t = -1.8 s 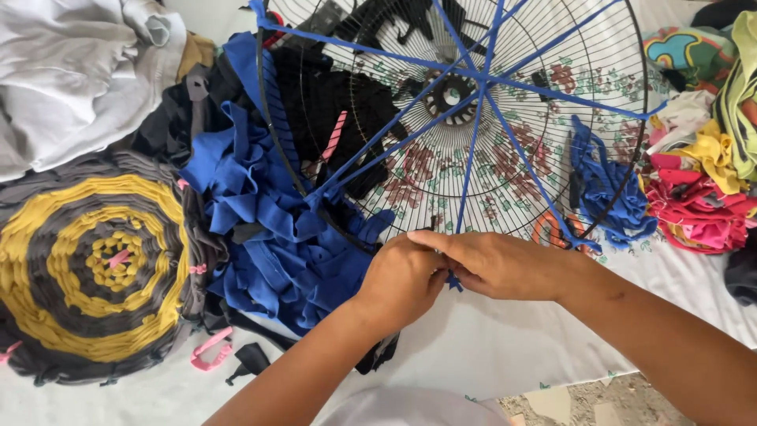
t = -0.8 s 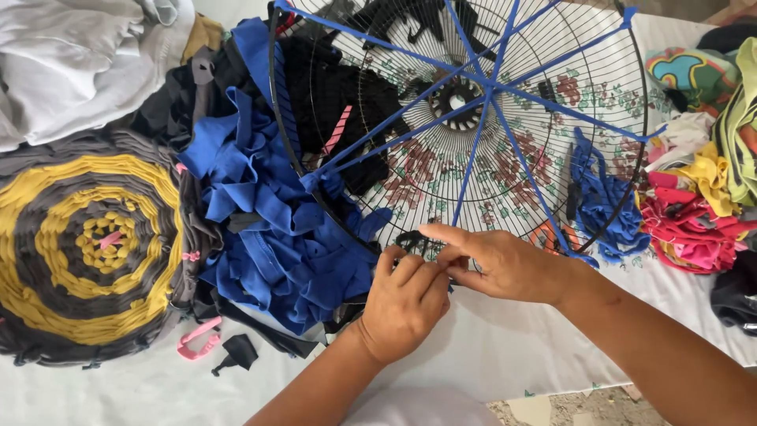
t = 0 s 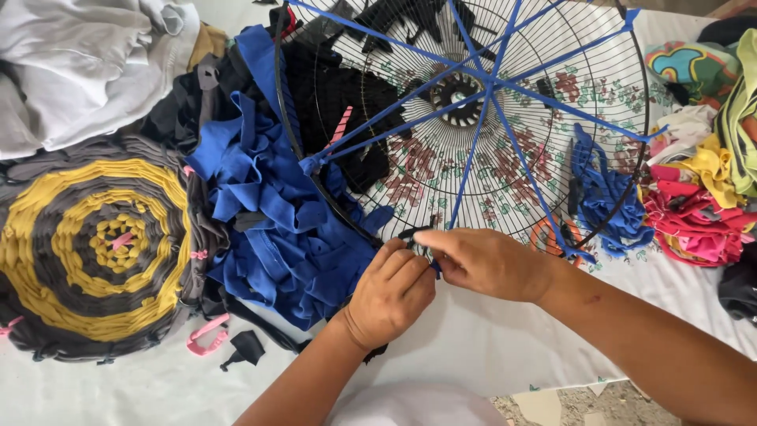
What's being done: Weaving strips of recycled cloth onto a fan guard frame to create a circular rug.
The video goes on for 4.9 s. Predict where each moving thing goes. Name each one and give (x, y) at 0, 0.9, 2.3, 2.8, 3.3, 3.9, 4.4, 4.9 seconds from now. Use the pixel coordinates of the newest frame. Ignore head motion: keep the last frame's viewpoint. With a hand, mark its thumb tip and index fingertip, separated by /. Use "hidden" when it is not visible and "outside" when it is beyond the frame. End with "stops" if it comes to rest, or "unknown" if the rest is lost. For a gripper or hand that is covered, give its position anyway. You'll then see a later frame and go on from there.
blue cloth strip: (470, 163) (477, 159) (454, 149) (447, 149) (448, 152) (448, 155) (447, 153) (450, 144)
left hand: (427, 286)/(430, 275) (430, 282)/(436, 269) (402, 254)/(413, 237) (405, 247)/(405, 246) (409, 251)/(416, 248) (412, 250)/(411, 252) (399, 247)/(394, 247) (418, 210)/(429, 192)
right hand: (441, 270)/(422, 236) (459, 272)/(448, 255) (422, 228)/(418, 227) (419, 233)/(424, 222) (412, 238)/(420, 243) (415, 239)/(422, 242) (410, 256)/(411, 244) (417, 254)/(411, 244)

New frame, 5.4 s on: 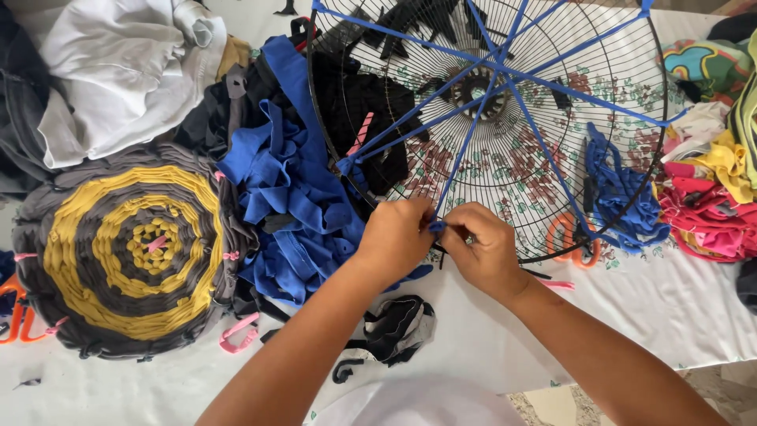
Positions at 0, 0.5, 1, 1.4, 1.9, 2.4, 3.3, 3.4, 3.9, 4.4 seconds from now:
left hand: (434, 231)/(430, 223) (432, 229)/(425, 224) (425, 220)/(418, 219) (426, 222)/(426, 201) (417, 223)/(418, 211) (430, 212)/(411, 218) (435, 215)/(421, 219) (440, 216)/(426, 217) (439, 202)/(430, 205) (442, 195)/(434, 204)
right hand: (445, 228)/(447, 225) (440, 221)/(440, 212) (436, 213)/(435, 202) (430, 202)/(439, 196) (430, 226)/(438, 196) (432, 227)/(439, 212) (436, 226)/(441, 220) (439, 226)/(444, 219) (441, 238)/(446, 239) (441, 230)/(441, 229)

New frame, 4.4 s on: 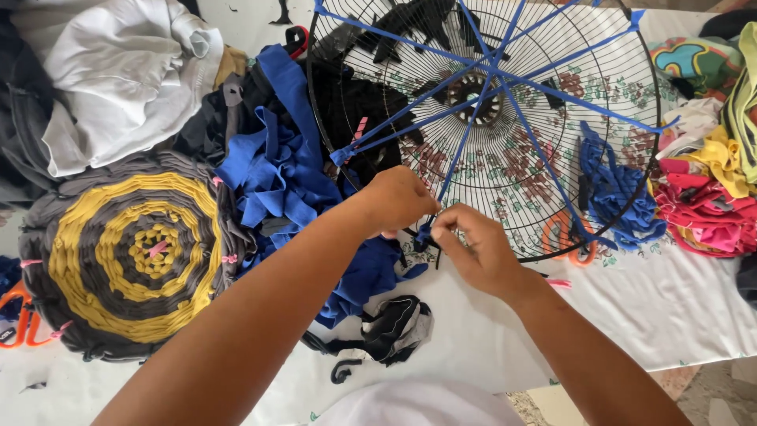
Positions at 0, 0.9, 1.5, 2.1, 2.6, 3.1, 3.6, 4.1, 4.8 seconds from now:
black wire fan guard: (478, 96) (482, 103) (469, 113) (445, 118) (455, 112) (461, 132) (484, 136) (490, 136) (490, 136)
blue cloth strip: (460, 149) (460, 157) (461, 173) (446, 169) (460, 166) hidden hidden hidden hidden
blue cloth strip with white print: hidden hidden hidden hidden (251, 188) (320, 114) (512, 172) (484, 103) (499, 80)
left hand: (438, 200)/(431, 208) (429, 214)/(424, 214) (405, 221)/(419, 217) (380, 250)/(388, 225) (405, 262)/(410, 244) (398, 268)/(392, 256) (483, 195)/(461, 134) (489, 114)/(480, 112) (493, 66)/(506, 56)
right hand: (438, 234)/(437, 233) (405, 259)/(403, 257) (413, 270)/(416, 265) (298, 184)/(302, 179) (248, 199)/(237, 176) (367, 88)/(363, 85) (532, 109)/(525, 116) (495, 99)/(496, 98) (459, 160)/(462, 160)

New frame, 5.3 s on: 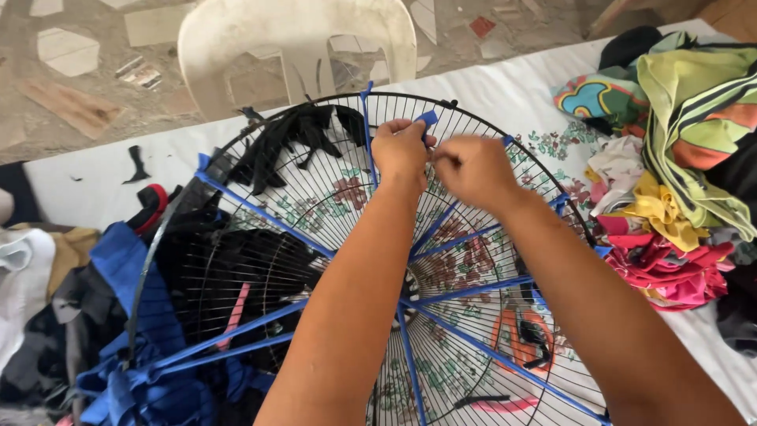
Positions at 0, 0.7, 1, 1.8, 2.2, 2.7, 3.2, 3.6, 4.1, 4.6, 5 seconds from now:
black wire fan guard: (381, 290) (346, 290) (348, 290) (349, 300) (356, 304) (366, 303) stops
blue cloth strip with white print: (426, 123) (427, 125) (424, 121) (426, 121) (430, 126) (431, 114) (428, 129) (426, 129) (419, 219) (422, 220) (426, 116)
left hand: (419, 121)/(414, 119) (420, 113)/(421, 114) (418, 116)/(418, 123) (422, 123)/(421, 126) (422, 123)/(421, 130) (428, 130)/(425, 135) (435, 129)/(431, 118) (421, 122)/(413, 125) (417, 136)/(418, 131) (432, 133)/(417, 136) (426, 124)/(413, 125)
right hand: (439, 156)/(436, 157) (433, 109)/(423, 105) (431, 127)/(415, 105) (432, 108)/(424, 117) (432, 114)/(434, 126) (442, 104)/(441, 99) (437, 121)/(436, 115) (440, 117)/(430, 127) (432, 139)/(428, 139) (431, 145)/(430, 147) (436, 156)/(426, 142)

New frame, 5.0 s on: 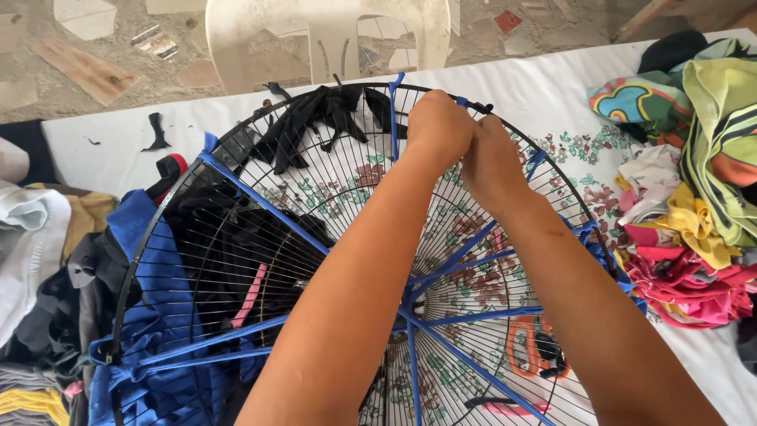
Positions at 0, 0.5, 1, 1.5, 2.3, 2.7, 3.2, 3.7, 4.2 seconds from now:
blue cloth strip with white print: (461, 104) (406, 255) (455, 111) (456, 109) (470, 86) (445, 102) (452, 104) (451, 93) (457, 100)
left hand: (460, 113)/(446, 113) (456, 103)/(453, 111) (462, 114)/(451, 117) (469, 107)/(455, 113) (455, 105)/(459, 121) (436, 101)/(442, 106) (461, 102)/(458, 94) (452, 99)/(442, 92) (458, 102)/(450, 106)
right hand: (468, 148)/(459, 132) (492, 114)/(489, 100) (468, 114)/(458, 105) (468, 124)/(460, 127) (469, 67)/(473, 49) (460, 101)/(452, 90) (461, 86)/(462, 78) (451, 77)/(457, 71) (464, 101)/(462, 67)

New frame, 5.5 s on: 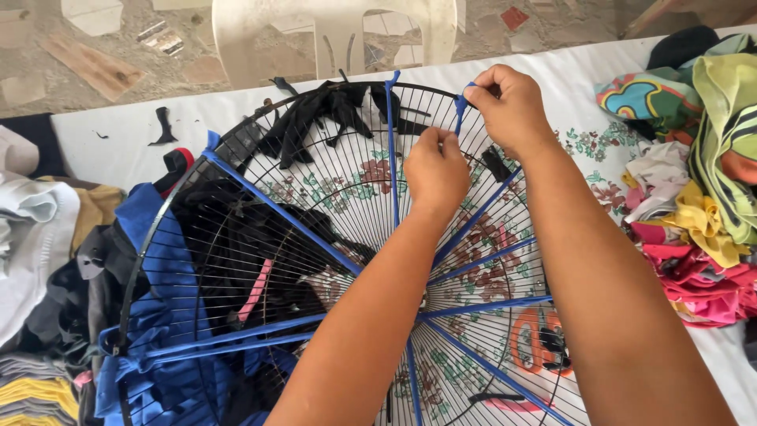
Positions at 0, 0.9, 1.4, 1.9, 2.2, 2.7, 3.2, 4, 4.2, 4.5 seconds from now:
black wire fan guard: (388, 298) (425, 284) (429, 274) (433, 285) (446, 279) (444, 265) (430, 206) (427, 200) (421, 196) (424, 187)
blue cloth strip: hidden hidden hidden hidden hidden (361, 295) (374, 284) (388, 257) (380, 257) (385, 247)
blue cloth strip with white print: (459, 118) (479, 168) (477, 184) (468, 198) (456, 209) (456, 219) (461, 190) (437, 200) (433, 200) (439, 193)
left hand: (452, 134)/(452, 140) (467, 234)/(462, 229) (460, 272)/(457, 258) (440, 277)/(436, 238) (423, 261)/(417, 217) (446, 304)/(442, 245) (445, 249)/(433, 202) (454, 237)/(434, 193) (450, 236)/(430, 192) (434, 243)/(429, 191)
right hand: (466, 93)/(470, 90) (478, 95)/(473, 115) (487, 83)/(481, 99) (491, 94)/(476, 107) (496, 140)/(489, 156) (495, 147)/(484, 160) (468, 213)/(460, 235) (439, 327)/(450, 341) (441, 348)/(453, 360) (437, 337)/(449, 341)

